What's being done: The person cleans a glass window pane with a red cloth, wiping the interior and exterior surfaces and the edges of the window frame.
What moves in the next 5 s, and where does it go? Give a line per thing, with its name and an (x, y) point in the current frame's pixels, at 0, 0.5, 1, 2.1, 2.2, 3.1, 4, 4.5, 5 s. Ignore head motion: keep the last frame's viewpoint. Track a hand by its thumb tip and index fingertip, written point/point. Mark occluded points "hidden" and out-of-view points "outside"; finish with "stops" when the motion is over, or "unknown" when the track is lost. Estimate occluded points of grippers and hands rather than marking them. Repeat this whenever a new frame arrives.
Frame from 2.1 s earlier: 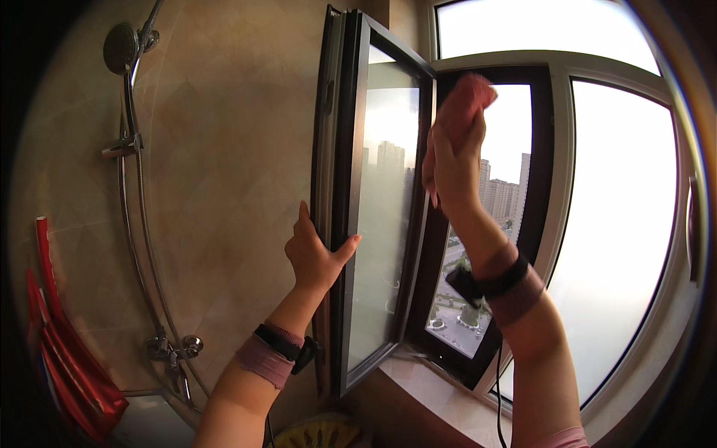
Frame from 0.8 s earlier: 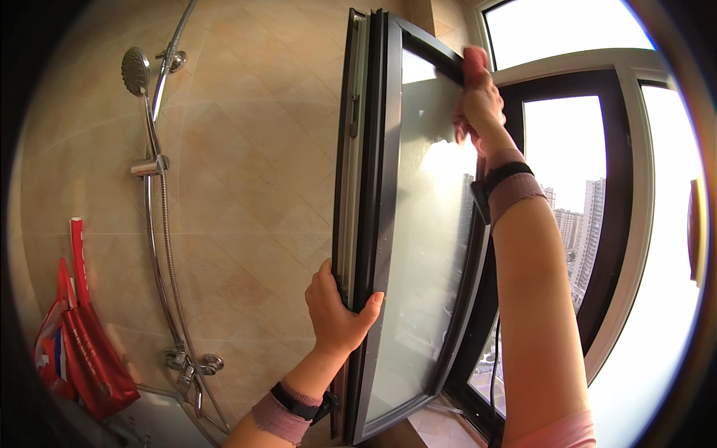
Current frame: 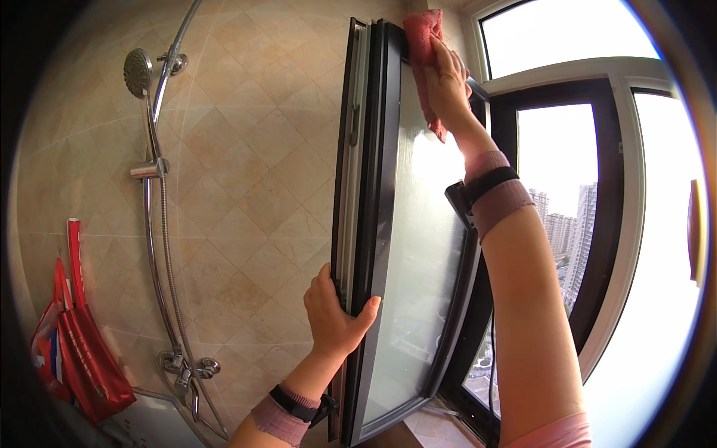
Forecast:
red cleaning cloth: (423, 54) (479, 95) (455, 76) (380, 273) (382, 279) (376, 70) (365, 282) (387, 174) (388, 51)
left hand: (374, 298)/(331, 264) (376, 299)/(328, 266) (378, 297)/(332, 264) (360, 303)/(333, 262) (361, 303)/(331, 262) (365, 293)/(338, 263) (318, 302)/(341, 263) (333, 295)/(339, 262) (347, 287)/(341, 266)
right hand: (427, 71)/(428, 39) (477, 96)/(486, 83) (448, 81)/(457, 57) (398, 304)/(381, 277) (406, 302)/(386, 279) (398, 76)/(364, 51) (384, 318)/(357, 292) (417, 193)/(388, 166) (406, 54)/(376, 25)

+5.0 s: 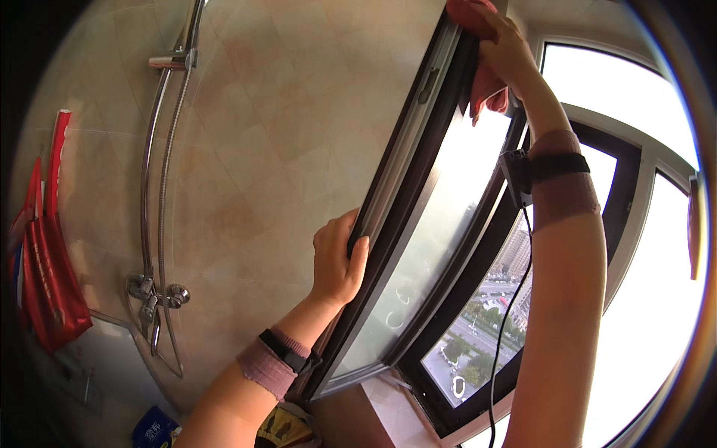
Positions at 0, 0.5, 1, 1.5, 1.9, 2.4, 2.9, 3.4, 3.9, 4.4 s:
red cleaning cloth: (477, 34) (443, 96) (396, 217) (377, 278) (494, 65) (488, 50) (418, 157) (369, 283) (379, 317) (526, 93)
left hand: (367, 238)/(361, 214) (356, 237)/(360, 210) (349, 233)/(362, 208) (349, 235)/(361, 207) (371, 240)/(361, 210) (368, 242)/(362, 211) (344, 240)/(353, 210) (338, 244)/(352, 205) (377, 260)/(357, 211) (378, 262)/(353, 209)
right hand: (493, 45)/(476, 7) (459, 132)/(439, 89) (408, 248)/(384, 225) (386, 306)/(368, 286) (511, 96)/(508, 54) (481, 47)/(491, 19) (407, 205)/(408, 170) (370, 318)/(350, 300) (395, 334)/(381, 333) (529, 80)/(529, 45)

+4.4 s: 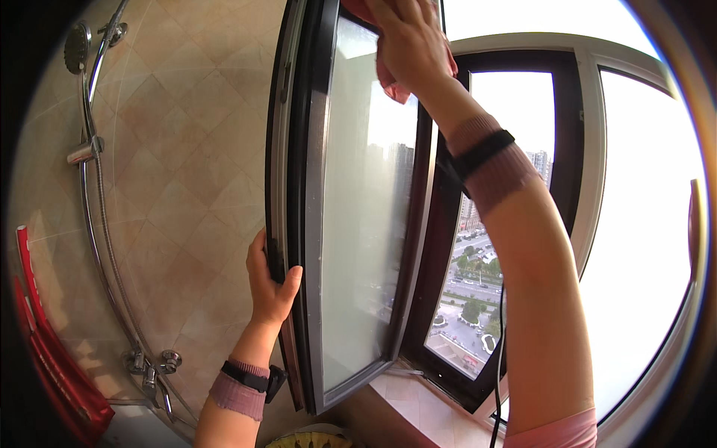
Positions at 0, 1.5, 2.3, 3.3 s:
red cleaning cloth: (387, 39) (417, 131) (402, 287) (428, 62)
left hand: (301, 269)/(268, 228) (281, 257)/(259, 226) (268, 250)/(254, 224) (278, 266)/(257, 233)
right hand: (383, 25)/outside (418, 146)/(421, 115) (407, 296)/(410, 270) (418, 51)/(436, 31)

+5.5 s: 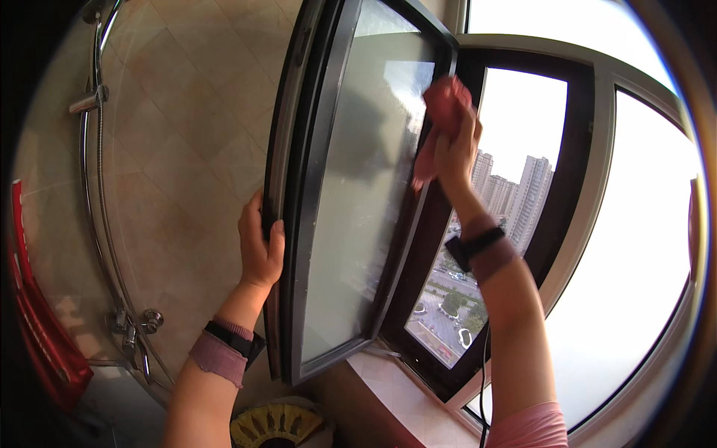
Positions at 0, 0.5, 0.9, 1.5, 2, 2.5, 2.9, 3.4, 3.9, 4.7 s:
red cleaning cloth: (441, 114) (417, 49) (395, 149) (348, 324) (401, 87) (395, 51) (353, 219) (325, 356) (373, 114) (356, 117)
left hand: (279, 223)/(263, 191) (278, 224)/(262, 190) (278, 218)/(263, 187) (280, 218)/(263, 187) (283, 219)/(266, 185) (288, 217)/(270, 186) (281, 213)/(266, 183) (276, 212)/(262, 182) (287, 217)/(266, 186) (278, 220)/(277, 184)
right hand: (445, 135)/(457, 102) (415, 55)/(423, 28) (402, 173)/(394, 138) (359, 336)/(346, 324) (411, 107)/(407, 72) (395, 76)/(386, 33) (361, 237)/(344, 219) (339, 367)/(328, 352) (398, 149)/(396, 101) (335, 55)/(336, 31)

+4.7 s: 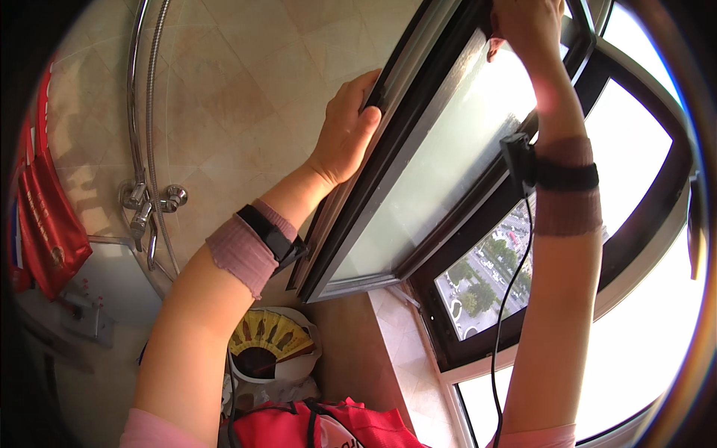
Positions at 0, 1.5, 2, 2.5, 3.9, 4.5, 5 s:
red cleaning cloth: (495, 43) (318, 288) (506, 107) outside (320, 275) (315, 300) (371, 273)
left hand: (379, 108)/(380, 73) (390, 90)/(388, 73) (389, 106)/(385, 78) (401, 110)/(398, 82) (377, 68)/(405, 78) (385, 98)/(374, 68) (383, 98)/(374, 65)
right hand: outside (318, 308)/(308, 298) (501, 136)/(524, 105) unknown

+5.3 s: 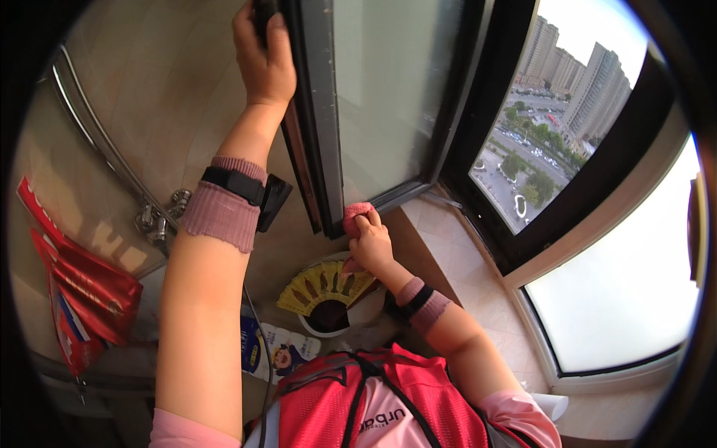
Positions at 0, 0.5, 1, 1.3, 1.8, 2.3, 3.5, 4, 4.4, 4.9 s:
red cleaning cloth: (357, 222) (354, 76) (347, 208) (348, 225) (387, 220) (417, 193) (360, 224) (466, 29) (441, 133) (423, 189)
left hand: (279, 17)/outside (274, 18)/(260, 1) (269, 17)/(250, 3) (269, 18)/(251, 2) (272, 19)/(252, 3) (269, 20)/(250, 3) (263, 25)/(245, 7) (264, 23)/(247, 4) (259, 24)/(245, 6) (256, 24)/(243, 7)
right hand: (360, 238)/(359, 217) (354, 103)/(359, 55) (350, 220)/(350, 189) (352, 238)/(350, 212) (369, 226)/(366, 218) (407, 209)/(414, 189) (360, 231)/(367, 207) (450, 47)/(458, 23) (435, 150)/(438, 134) (421, 196)/(423, 182)

